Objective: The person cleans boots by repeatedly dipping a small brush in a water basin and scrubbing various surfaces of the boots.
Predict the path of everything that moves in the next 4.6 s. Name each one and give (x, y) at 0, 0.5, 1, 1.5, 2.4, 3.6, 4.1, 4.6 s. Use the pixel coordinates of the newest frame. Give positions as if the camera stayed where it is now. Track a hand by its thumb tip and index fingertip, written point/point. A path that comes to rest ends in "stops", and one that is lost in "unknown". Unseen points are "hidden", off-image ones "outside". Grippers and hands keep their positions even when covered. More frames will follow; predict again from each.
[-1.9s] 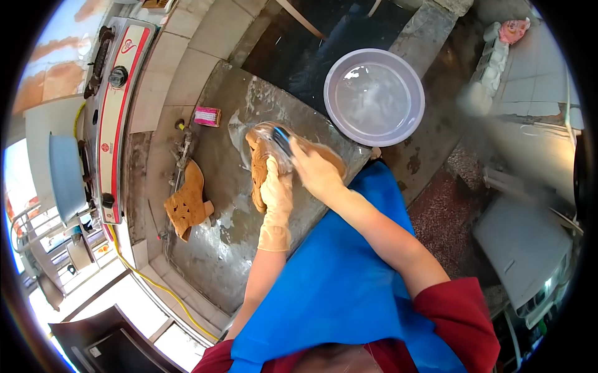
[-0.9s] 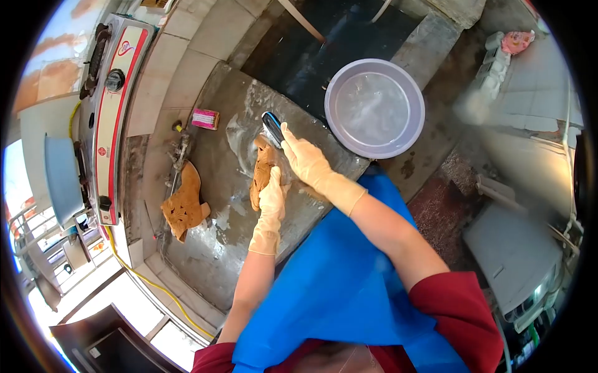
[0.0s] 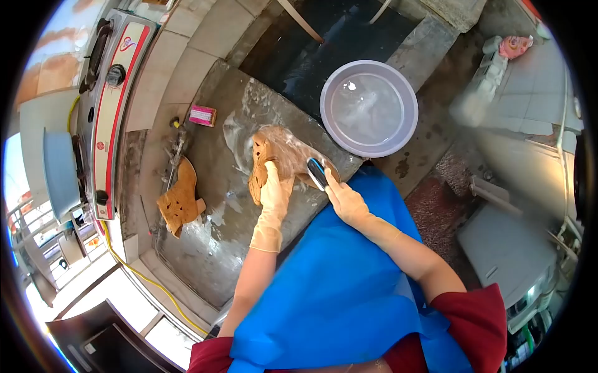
tan cut-out boot: (282, 156) (276, 155) (274, 125) (252, 164) (239, 165) (242, 143) (274, 139) (267, 142)
blue and black scrub brush: (317, 173) (316, 173) (358, 120) (355, 112) (262, 130) (276, 110) (279, 167) (283, 137)
left hand: (268, 162)/(273, 154) (264, 156)/(263, 148) (245, 147)/(247, 122) (256, 158)/(249, 131) (243, 151)/(240, 138) (258, 153)/(268, 139) (277, 164)/(268, 149) (286, 168)/(283, 147)
right hand: (321, 185)/(322, 163) (327, 193)/(329, 169) (366, 140)/(370, 119) (363, 125)/(364, 110) (276, 144)/(276, 125) (291, 136)/(289, 115) (296, 181)/(291, 157) (295, 170)/(294, 144)

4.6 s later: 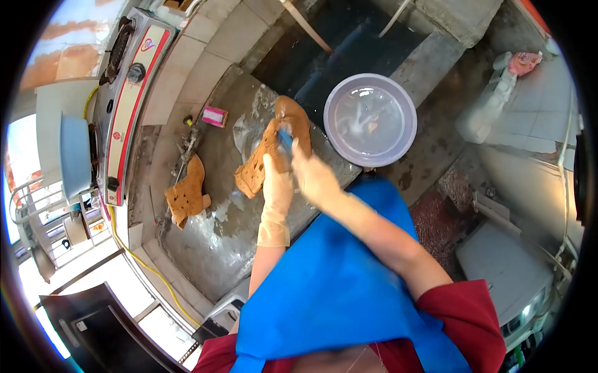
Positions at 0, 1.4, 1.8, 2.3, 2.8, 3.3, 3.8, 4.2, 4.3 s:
tan cut-out boot: (272, 145) (285, 141) (279, 149) (258, 153) (259, 149) (267, 154) (261, 153) (269, 159) (269, 159)
blue and black scrub brush: (285, 142) (280, 166) (357, 116) (280, 133) (266, 179) (285, 136) (274, 168) (301, 133) (299, 137)
left hand: (288, 170)/(286, 151) (265, 160)/(280, 149) (253, 163)/(269, 150) (253, 164)/(274, 147) (255, 164)/(275, 148) (253, 164)/(271, 150) (251, 169)/(269, 155) (241, 173)/(258, 159) (239, 174)/(257, 158)
right hand: (294, 172)/(295, 149) (295, 186)/(295, 162) (360, 130)/(362, 115) (293, 157)/(292, 141) (283, 189)/(281, 166) (289, 162)/(290, 145) (288, 184)/(288, 163) (303, 148)/(308, 131) (303, 153)/(308, 135)

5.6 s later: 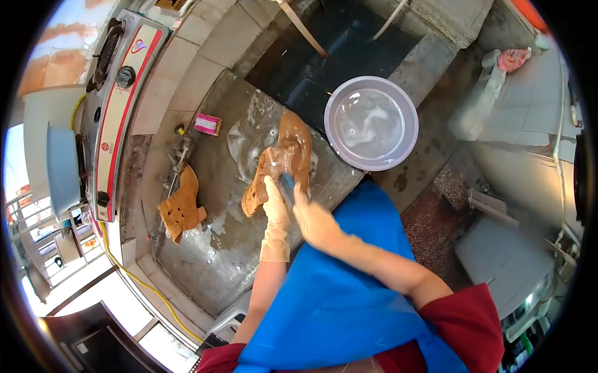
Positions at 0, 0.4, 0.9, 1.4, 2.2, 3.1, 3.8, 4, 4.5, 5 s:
tan cut-out boot: (280, 159) (280, 171) (277, 168) (278, 171) (279, 197) (282, 184) (285, 209) (290, 229) (279, 229) (277, 218)
blue and black scrub brush: (288, 185) (297, 161) (278, 199) (300, 142) (356, 122) (256, 210) (265, 226) (258, 200) (267, 201) (272, 196)
left hand: (270, 178)/(282, 179) (256, 182)/(275, 167) (262, 180)/(282, 164) (266, 185)/(276, 170) (267, 227)/(259, 202) (277, 220)/(265, 199) (288, 243)/(280, 219) (292, 247)/(286, 225) (280, 245)/(272, 221) (277, 236)/(269, 212)
right hand: (297, 200)/(300, 176) (304, 180)/(306, 158) (294, 211)/(293, 187) (305, 158)/(308, 138) (363, 134)/(367, 118) (275, 222)/(268, 202) (281, 235)/(273, 217) (279, 214)/(269, 198) (288, 208)/(278, 191) (293, 201)/(281, 182)

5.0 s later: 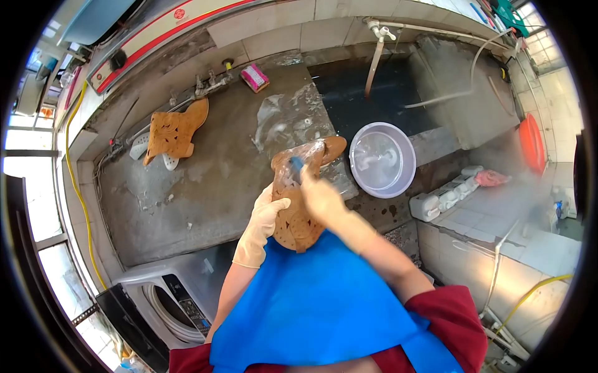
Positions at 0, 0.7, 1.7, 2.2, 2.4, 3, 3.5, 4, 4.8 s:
tan cut-out boot: (297, 186) (313, 163) (301, 129) (295, 125) (295, 126) (294, 127) (294, 129) stops
blue and black scrub brush: (297, 167) (356, 114) (377, 160) (303, 146) (303, 161) (320, 150) (339, 167) (359, 155) (327, 184)
left hand: (290, 202)/(291, 179) (298, 146)/(304, 134) (307, 179)/(309, 161) (304, 189)/(298, 170) (303, 188)/(297, 169) (308, 195)/(305, 169) (309, 194)/(305, 169) (324, 207)/(312, 182) (321, 210)/(310, 184)
right hand: (315, 180)/(311, 160) (360, 125)/(365, 115) (378, 171)/(383, 160) (319, 163)/(311, 147) (313, 177)/(312, 159) (321, 168)/(327, 152) (342, 183)/(351, 167) (356, 174)/(365, 157) (331, 193)/(323, 178)

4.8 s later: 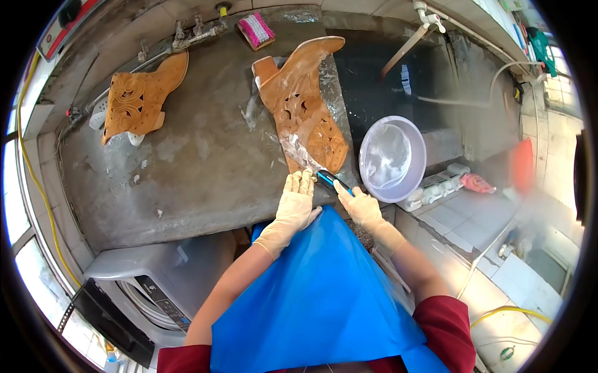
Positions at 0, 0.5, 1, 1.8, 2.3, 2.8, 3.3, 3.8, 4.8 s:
tan cut-out boot: (301, 110) (296, 107) (298, 106) (297, 104) (302, 103) (300, 99) (303, 97) (302, 95) (296, 94)
blue and black scrub brush: (331, 181) (321, 115) (315, 167) (345, 128) (395, 125) (352, 171) (357, 136) (338, 180) (341, 156)
left hand: (320, 209)/(310, 177) (320, 208)/(311, 177) (317, 204)/(311, 175) (322, 208)/(311, 176) (322, 189)/(315, 174) (317, 174)/(337, 144) (320, 176)/(339, 143) (319, 175)/(336, 139) (319, 173)/(325, 135)
right hand: (334, 193)/(326, 174) (325, 148)/(331, 127) (319, 178)/(324, 156) (339, 160)/(353, 140) (390, 140)/(400, 129) (352, 189)/(364, 174) (345, 163)/(361, 151) (334, 187)/(350, 174) (337, 167)/(345, 147)

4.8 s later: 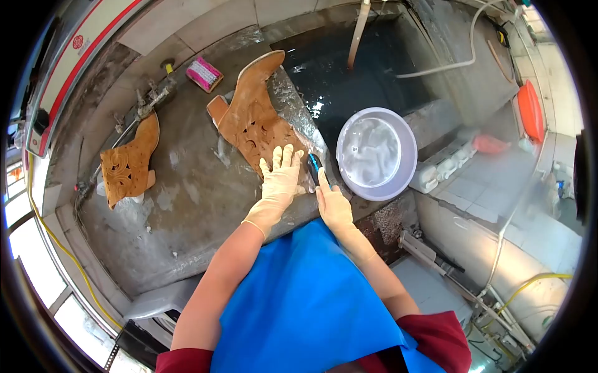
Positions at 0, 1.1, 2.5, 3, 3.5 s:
tan cut-out boot: (256, 121) (253, 124) (257, 151) (240, 148) (235, 147)
blue and black scrub brush: (315, 169) (316, 180) (372, 146) (293, 106) (300, 122)
left hand: (300, 190)/(296, 152) (301, 186)/(295, 158) (248, 152)/(243, 127) (288, 147)/(282, 106) (285, 146)/(287, 106)
right hand: (313, 181)/(317, 158) (323, 196)/(326, 173) (369, 168)/(378, 151) (292, 137)/(301, 117) (296, 139)/(309, 119)

